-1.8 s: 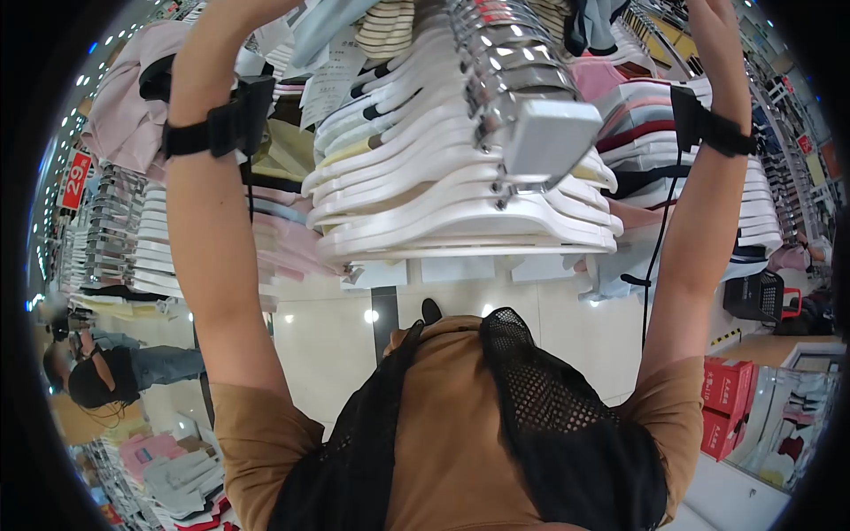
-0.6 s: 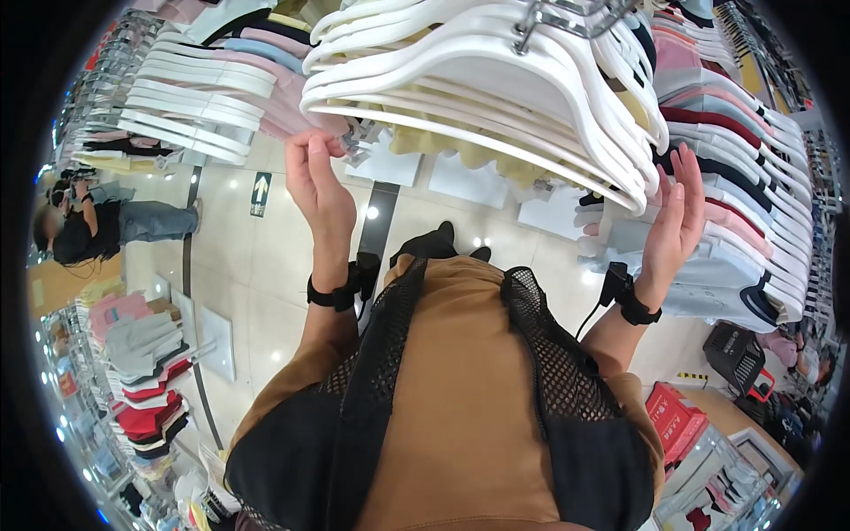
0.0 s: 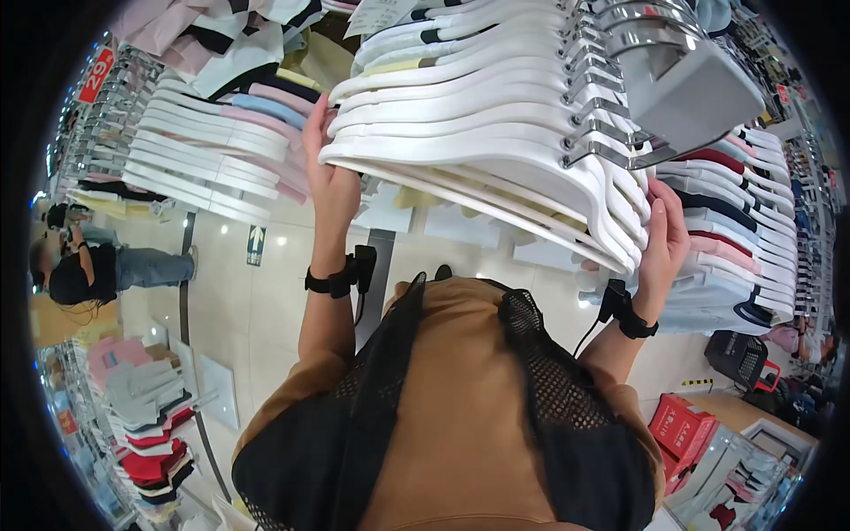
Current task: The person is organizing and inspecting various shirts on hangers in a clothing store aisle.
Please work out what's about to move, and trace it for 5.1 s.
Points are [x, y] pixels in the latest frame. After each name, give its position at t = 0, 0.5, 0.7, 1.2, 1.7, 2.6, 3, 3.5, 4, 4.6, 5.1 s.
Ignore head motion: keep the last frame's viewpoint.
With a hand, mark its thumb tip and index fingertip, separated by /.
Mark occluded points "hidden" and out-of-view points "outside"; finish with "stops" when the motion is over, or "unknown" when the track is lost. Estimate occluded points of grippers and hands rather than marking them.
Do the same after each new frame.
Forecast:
pale yellow T-shirt with gray collar: [445, 203] [445, 203] [445, 203] [445, 203] [455, 207] [471, 190] [464, 213] [448, 221] [443, 221] [437, 220] [454, 220]
left hand: [352, 131]/[325, 95] [356, 114]/[341, 86] [302, 97]/[304, 79] [372, 62]/[382, 58] [381, 64]/[389, 61] [401, 60]/[406, 63] [356, 74]/[369, 85] [341, 104]/[363, 101] [335, 133]/[363, 115] [344, 143]/[354, 127] [384, 175]/[386, 166]
right hand: [658, 200]/[653, 178] [658, 206]/[652, 185] [661, 204]/[655, 183] [649, 174]/[641, 160] [646, 174]/[644, 163] [652, 175]/[649, 171] [661, 184]/[655, 180] [646, 202]/[640, 185] [655, 205]/[651, 187] [608, 213]/[596, 191] [523, 205]/[524, 190]

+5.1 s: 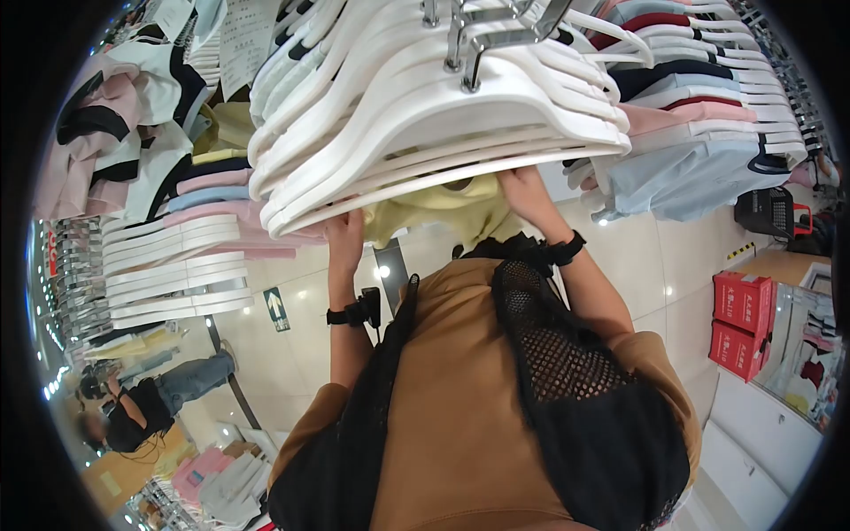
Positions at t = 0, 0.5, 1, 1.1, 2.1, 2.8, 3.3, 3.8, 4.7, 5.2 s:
pale yellow T-shirt with gray collar: [438, 210] [455, 231] [536, 288] [563, 284] [655, 272] [660, 269] hidden hidden hidden hidden
left hand: [346, 204]/[345, 193] [367, 215]/[369, 200] [383, 298]/[403, 264] [353, 324]/[395, 287] [679, 320]/[709, 266] [522, 419]/[583, 313] unknown
right hand: [490, 165]/[485, 150] [548, 217]/[549, 199] [700, 251]/[685, 219] [743, 251]/[737, 223] [658, 285]/[676, 209] [790, 284]/[793, 279] unknown

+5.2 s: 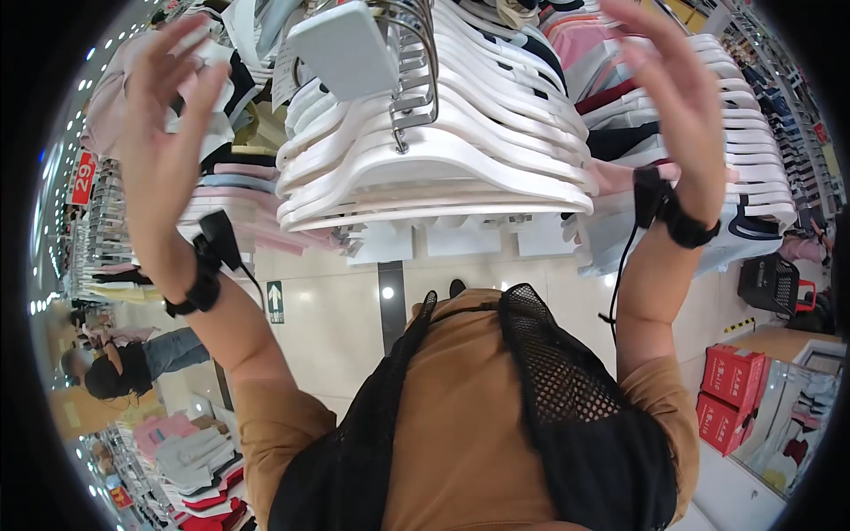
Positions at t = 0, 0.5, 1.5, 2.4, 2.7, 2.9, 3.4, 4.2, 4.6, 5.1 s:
white "before it's" T-shirt with black collar: [445, 223] [445, 223] [507, 110] [537, 103] [544, 117] [460, 224] [459, 231] [433, 236] [476, 286] [533, 295]
left hand: [215, 61]/[200, 18] [302, 147]/[312, 127] [313, 132]/[314, 121] [299, 87]/[299, 80] [312, 90]/[313, 79] [305, 93]/[304, 80] [288, 124]/[286, 128] [351, 208]/[346, 199] [398, 287]/[399, 271] [425, 260]/[458, 232]
right hand: [629, 57]/[612, 16] [581, 114]/[565, 99] [579, 100]/[566, 97] [589, 93]/[582, 86] [589, 124]/[584, 122] [554, 149]/[553, 138] [531, 151]/[525, 138] [504, 195]/[500, 181] [567, 260]/[556, 251] [637, 267]/[615, 252]

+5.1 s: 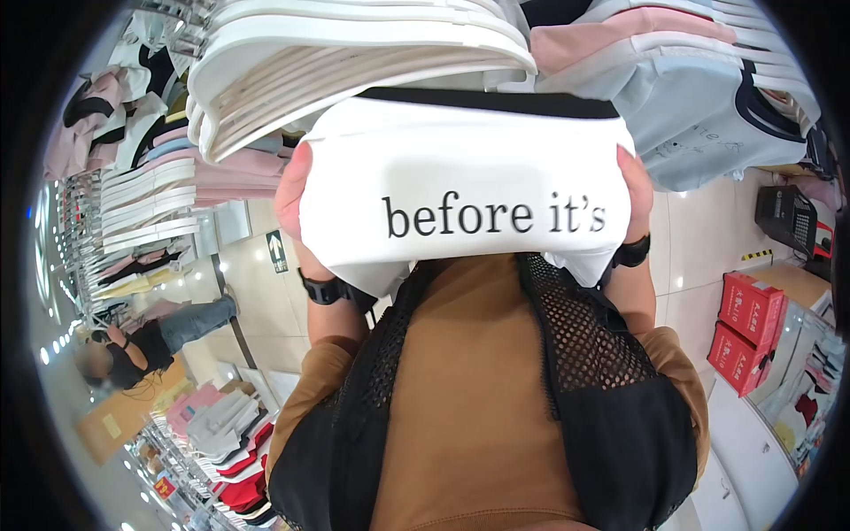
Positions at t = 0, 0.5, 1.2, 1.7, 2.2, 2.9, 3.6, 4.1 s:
white "before it's" T-shirt with black collar: [465, 186] [482, 176] [613, 211] [593, 212] [449, 111] hidden hidden hidden
left hand: [304, 162]/[344, 123] [299, 162]/[350, 116] [518, 286]/[549, 150] [415, 291]/[434, 209] unknown
right hand: [614, 147]/[581, 128] [641, 118]/[614, 95] [546, 268]/[532, 218] [686, 232]/[685, 189] unknown

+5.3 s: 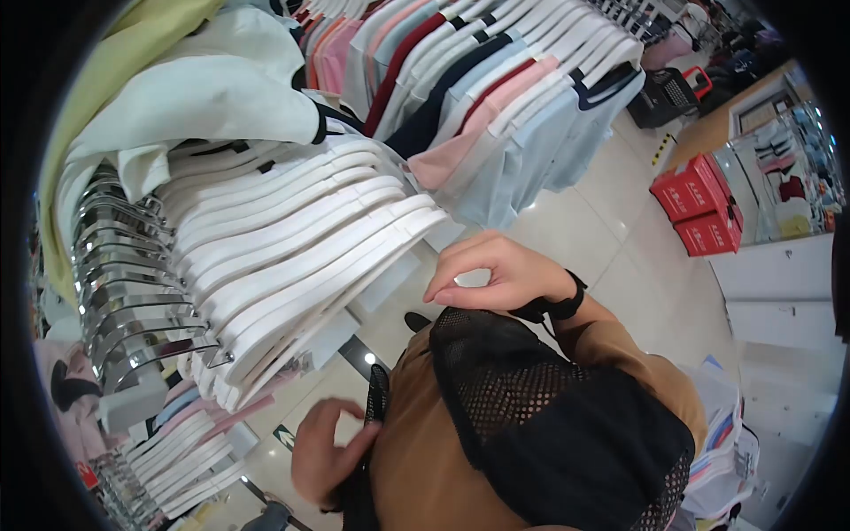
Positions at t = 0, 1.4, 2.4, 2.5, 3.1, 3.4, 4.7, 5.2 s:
light blue "Cute Dogs" T-shirt with navy collar: [551, 146] [551, 146] [586, 131] [585, 131] [598, 132] [606, 129] [586, 133] [570, 147]
left hand: [376, 427]/[354, 412] [529, 302]/[518, 287] [548, 121]/[539, 98] [541, 119]/[535, 101] [564, 119]/[553, 106] [584, 105]/[573, 93] [620, 63]/[610, 51] [601, 68]/[586, 64]
right hand: [446, 295]/[437, 297] [581, 235]/[577, 230] [651, 110]/[661, 87] [646, 99]/[656, 75] [632, 86]/[635, 69] [628, 77]/[630, 67] [603, 124]/[591, 113] [596, 158]/[596, 154]

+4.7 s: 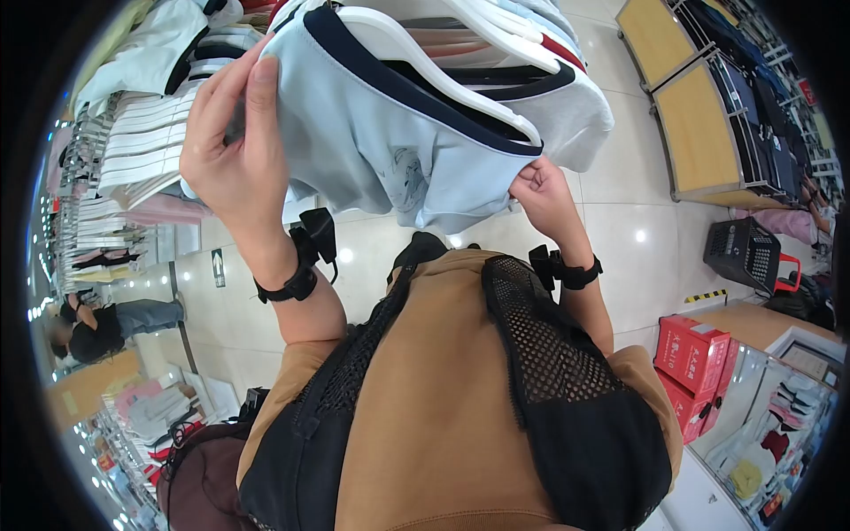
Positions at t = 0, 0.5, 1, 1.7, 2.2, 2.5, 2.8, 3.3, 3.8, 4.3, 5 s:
light blue "Cute Dogs" T-shirt with navy collar: [392, 153] [371, 161] [412, 210] [429, 248] [420, 196] [433, 177] [423, 181] [564, 236] [457, 245] hidden hidden
left hand: [274, 55]/[267, 37] [269, 64]/[265, 58] [266, 189]/[267, 189] [319, 269]/[331, 250] [187, 217]/[207, 154] [152, 204]/[162, 135] [193, 195]/[186, 132] [414, 351]/[481, 241] [236, 301]/[229, 279] unknown
right hand: [509, 167]/[506, 144] [477, 206]/[482, 201] [514, 161]/[513, 152] [551, 222]/[542, 216] [671, 145]/[643, 90] [705, 121]/[684, 62] [625, 152]/[625, 52] [502, 345]/[532, 260] [670, 293]/[696, 275] unknown

